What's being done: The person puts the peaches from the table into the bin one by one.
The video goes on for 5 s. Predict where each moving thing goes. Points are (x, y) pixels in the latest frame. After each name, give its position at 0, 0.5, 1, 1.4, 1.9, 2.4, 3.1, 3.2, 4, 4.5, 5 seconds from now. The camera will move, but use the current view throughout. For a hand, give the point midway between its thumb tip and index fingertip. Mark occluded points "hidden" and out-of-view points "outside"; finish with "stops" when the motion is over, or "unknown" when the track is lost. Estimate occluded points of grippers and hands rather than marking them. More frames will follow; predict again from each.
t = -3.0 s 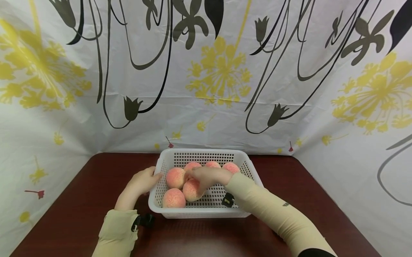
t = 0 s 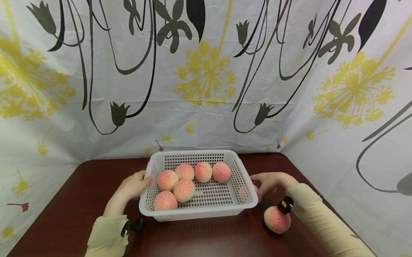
mostly pink peach: (250, 193) (252, 192) (254, 192) (256, 191) (261, 187) (265, 181) (262, 166) (260, 165) (237, 168) (220, 180) (212, 189)
right hand: (254, 191) (252, 192) (252, 192) (255, 190) (262, 186) (267, 179) (264, 163) (262, 162) (238, 166) (220, 176) (212, 185)

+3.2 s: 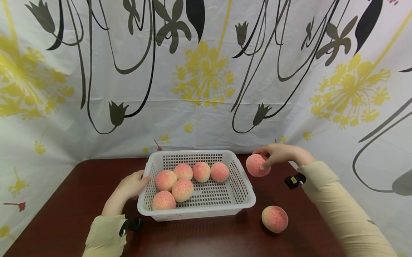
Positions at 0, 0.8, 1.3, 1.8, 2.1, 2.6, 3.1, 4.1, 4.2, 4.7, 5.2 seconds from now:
mostly pink peach: (258, 165) (235, 168) (219, 180) (210, 189) (206, 193) (202, 197) (199, 200) stops
right hand: (260, 162) (236, 166) (219, 176) (210, 185) (206, 188) (206, 195) (203, 199) (200, 199) (200, 199) (206, 182) (245, 171)

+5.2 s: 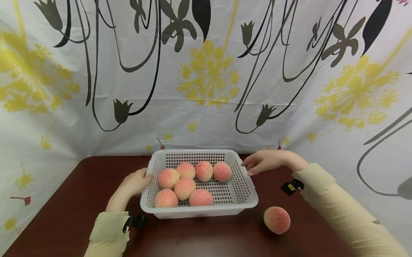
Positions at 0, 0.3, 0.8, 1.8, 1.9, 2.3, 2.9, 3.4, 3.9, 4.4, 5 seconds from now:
pink peach with pale yellow base: (277, 220) (277, 220) (277, 220) (276, 220) (277, 220) (276, 220) (277, 219) (284, 193) (272, 173) (243, 167) (224, 175)
right hand: (248, 171) (266, 180) (270, 200) (274, 223) (274, 224) (275, 224) (277, 222) (283, 197) (269, 174) (240, 169) (223, 177)

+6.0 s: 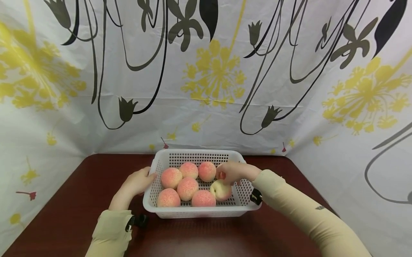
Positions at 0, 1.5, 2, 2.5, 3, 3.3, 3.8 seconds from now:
right hand: (225, 182) (223, 190) (219, 190) (216, 190) stops

